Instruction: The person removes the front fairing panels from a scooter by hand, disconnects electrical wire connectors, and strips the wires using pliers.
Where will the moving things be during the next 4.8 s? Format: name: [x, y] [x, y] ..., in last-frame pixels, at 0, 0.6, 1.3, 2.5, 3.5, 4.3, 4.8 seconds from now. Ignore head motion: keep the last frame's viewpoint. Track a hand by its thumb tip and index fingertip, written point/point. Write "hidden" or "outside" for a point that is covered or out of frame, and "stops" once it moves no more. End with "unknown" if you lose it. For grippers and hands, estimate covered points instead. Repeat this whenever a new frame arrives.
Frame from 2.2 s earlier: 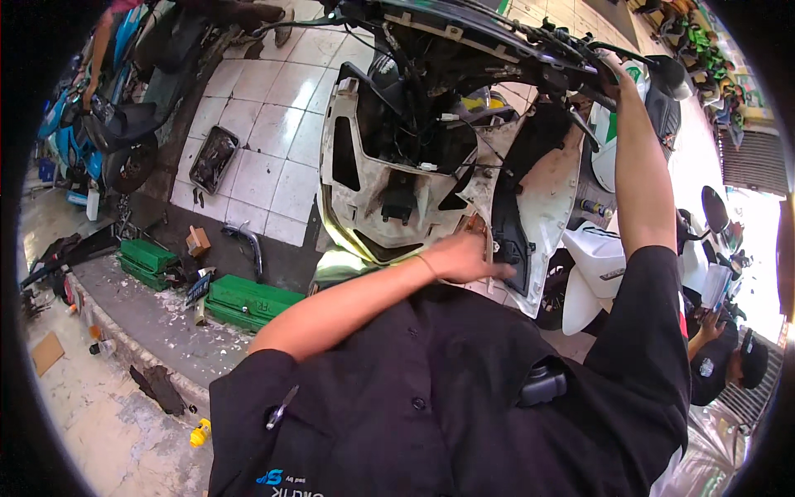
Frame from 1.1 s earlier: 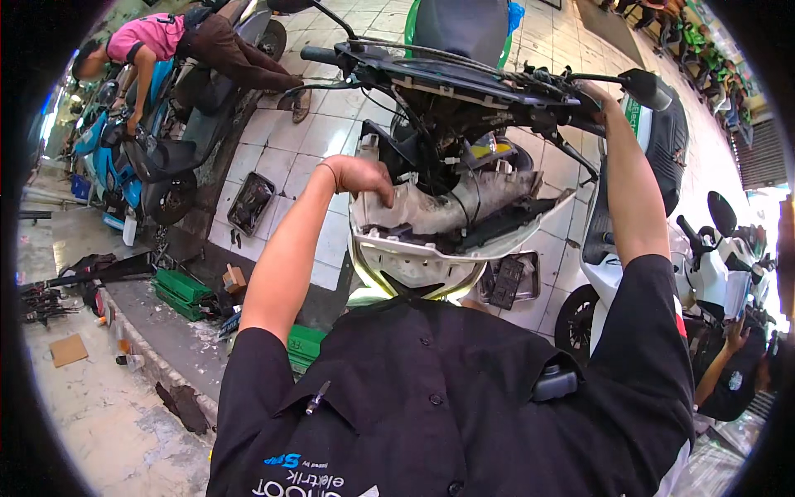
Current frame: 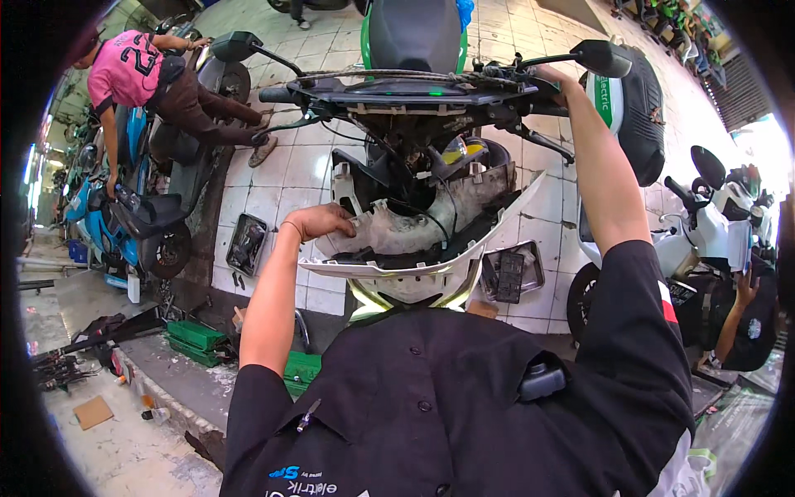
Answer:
white front fairing panel with black inner trim: [425, 237] [427, 258] [429, 263] [403, 267] stops
black scooter handlebar assembly: [412, 94] [412, 96] [418, 105] [380, 95] stops
left hand: [349, 236]/[354, 235] [351, 255]/[350, 251] [350, 255]/[348, 252] [388, 205]/[399, 186] [414, 210]/[423, 197] [422, 204]/[424, 192] [416, 206]/[426, 196]
right hand: [515, 71]/[515, 79] [526, 80]/[527, 84] [533, 83]/[532, 86] [422, 203]/[431, 184] [423, 194]/[439, 199] [437, 195]/[446, 191] [435, 203]/[443, 195]

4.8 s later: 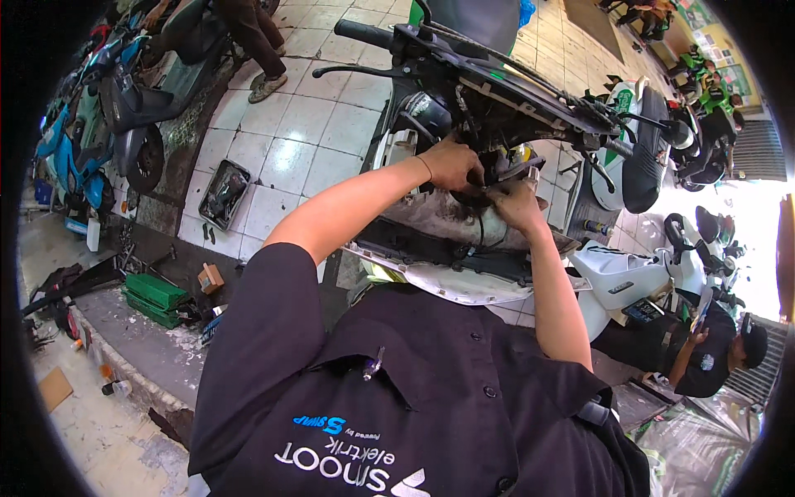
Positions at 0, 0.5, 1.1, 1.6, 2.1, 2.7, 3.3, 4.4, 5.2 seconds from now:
white wire connector: hidden hidden hidden hidden hidden hidden hidden [450, 205] [455, 220]
left hand: [471, 193]/[479, 184] [469, 194]/[473, 183] [465, 193]/[473, 188] [465, 198]/[474, 191] [467, 195]/[475, 190] [473, 188]/[483, 176] [440, 213]/[429, 216] [442, 207]/[444, 192] [444, 225]/[448, 206]
right hand: [490, 194]/[492, 187] [484, 195]/[484, 191] [486, 196]/[488, 187] [483, 201]/[486, 199] [483, 201]/[483, 204] [487, 202]/[489, 196] [451, 196]/[454, 187] [467, 213]/[462, 205] [462, 213]/[466, 218]

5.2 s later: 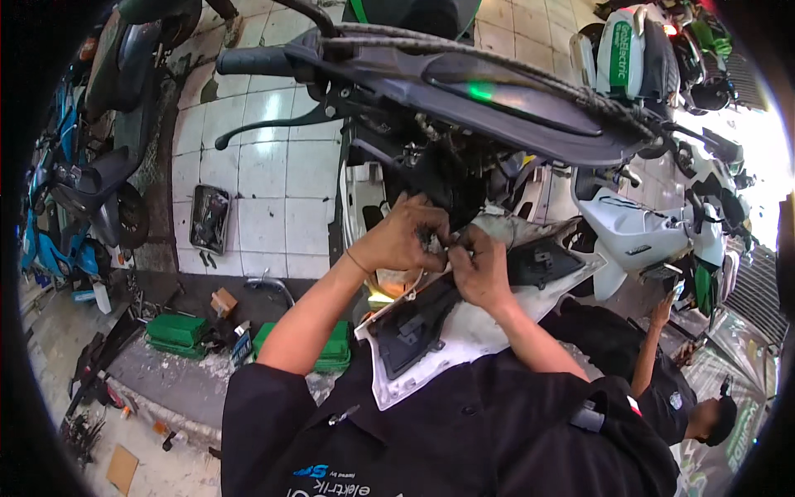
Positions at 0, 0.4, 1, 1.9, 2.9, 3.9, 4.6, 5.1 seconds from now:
white front fairing panel with black inner trim: [470, 304] [470, 304] [470, 304] [467, 306] [467, 322] stops
white wire connector: [450, 244] [444, 247] [489, 293] [446, 316] hidden hidden hidden hidden
thin black electrical wire: hidden hidden hidden hidden [431, 227] [420, 229] [422, 234] [419, 253]
left hand: [437, 266]/[438, 242] [437, 266]/[438, 241] [433, 263]/[442, 241] [413, 272]/[415, 249] [433, 212]/[417, 206] [413, 233]/[403, 229] [413, 251]/[406, 242] [409, 248]/[410, 244]
right hand: [456, 247]/[461, 248] [455, 239]/[462, 256] [480, 274]/[476, 278] [433, 245]/[435, 227] [439, 260]/[436, 244] [437, 214]/[443, 212] [433, 232]/[441, 222] [428, 266]/[433, 258]

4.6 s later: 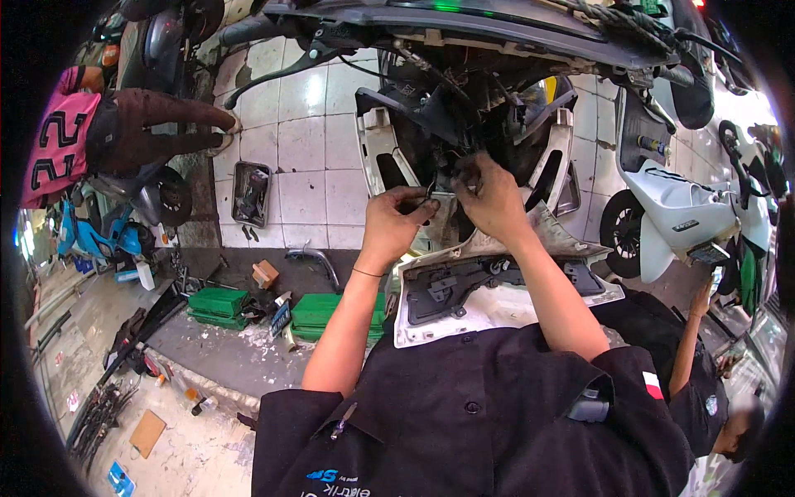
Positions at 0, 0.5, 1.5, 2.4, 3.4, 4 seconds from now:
thin black electrical wire: [443, 186] [439, 205] [425, 189] [441, 186] [440, 169] [443, 195]
left hand: [433, 204]/[427, 196] [428, 200]/[431, 197] [369, 169]/[368, 164] [436, 173]/[425, 175] [439, 188]/[431, 184] [441, 212]/[433, 213]
right hand: [454, 183]/[464, 174] [447, 217]/[455, 211] [449, 206]/[460, 214] [449, 209]/[453, 202] [448, 148]/[460, 149] [451, 139]/[452, 136]

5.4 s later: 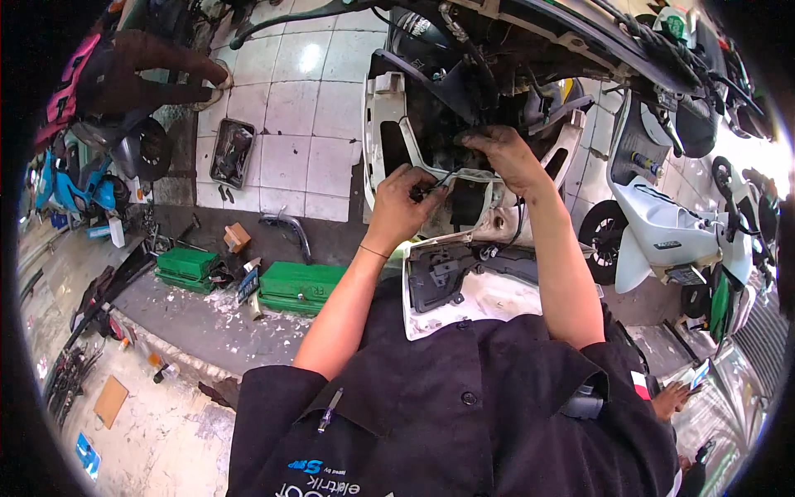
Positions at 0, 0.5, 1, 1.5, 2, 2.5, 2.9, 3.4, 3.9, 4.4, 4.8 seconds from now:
thin black electrical wire: [447, 176] [446, 177] [439, 175] [434, 181] [426, 188] [424, 192] [426, 195] [430, 199] [438, 192] [436, 187] [443, 181]
left hand: [441, 191]/[429, 185] [440, 192]/[436, 191] [428, 192]/[425, 194] [420, 198]/[414, 187] [417, 202]/[410, 172] [406, 205]/[406, 172] [410, 213]/[405, 172] [409, 208]/[407, 172] [431, 199]/[427, 191] [429, 193]/[426, 192] [424, 191]/[430, 191]
right hand: [463, 139]/[458, 138] [465, 165]/[467, 155] [458, 167]/[460, 158] [457, 178]/[454, 156] [439, 192]/[435, 177] [445, 187]/[443, 176] [449, 190]/[444, 178] [451, 195]/[448, 181] [451, 198]/[448, 180] [457, 191]/[447, 174] [454, 184]/[463, 167]

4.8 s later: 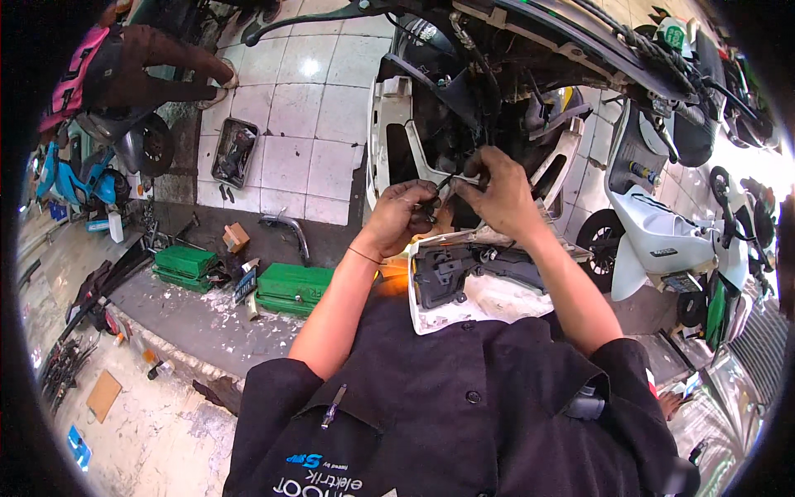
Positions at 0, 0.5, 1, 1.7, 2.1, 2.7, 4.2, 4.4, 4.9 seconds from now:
thin black electrical wire: [445, 184] [440, 190] [455, 193] [428, 178] [431, 184] [426, 178] [438, 192] [441, 189] [457, 180]
left hand: [426, 193]/[433, 193] [429, 183]/[435, 184] [443, 200]/[442, 196] [424, 197]/[418, 189] [418, 188]/[422, 193] [422, 190]/[414, 168] [418, 184]/[426, 167] [420, 188]/[425, 168] [424, 190]/[432, 182]
right hand: [456, 186]/[465, 171] [433, 207]/[446, 201] [467, 181]/[469, 194] [433, 162]/[445, 161] [439, 193]/[453, 190] [437, 167]/[434, 178] [452, 199]/[455, 199] [462, 184]/[462, 195] [492, 166]/[496, 177]

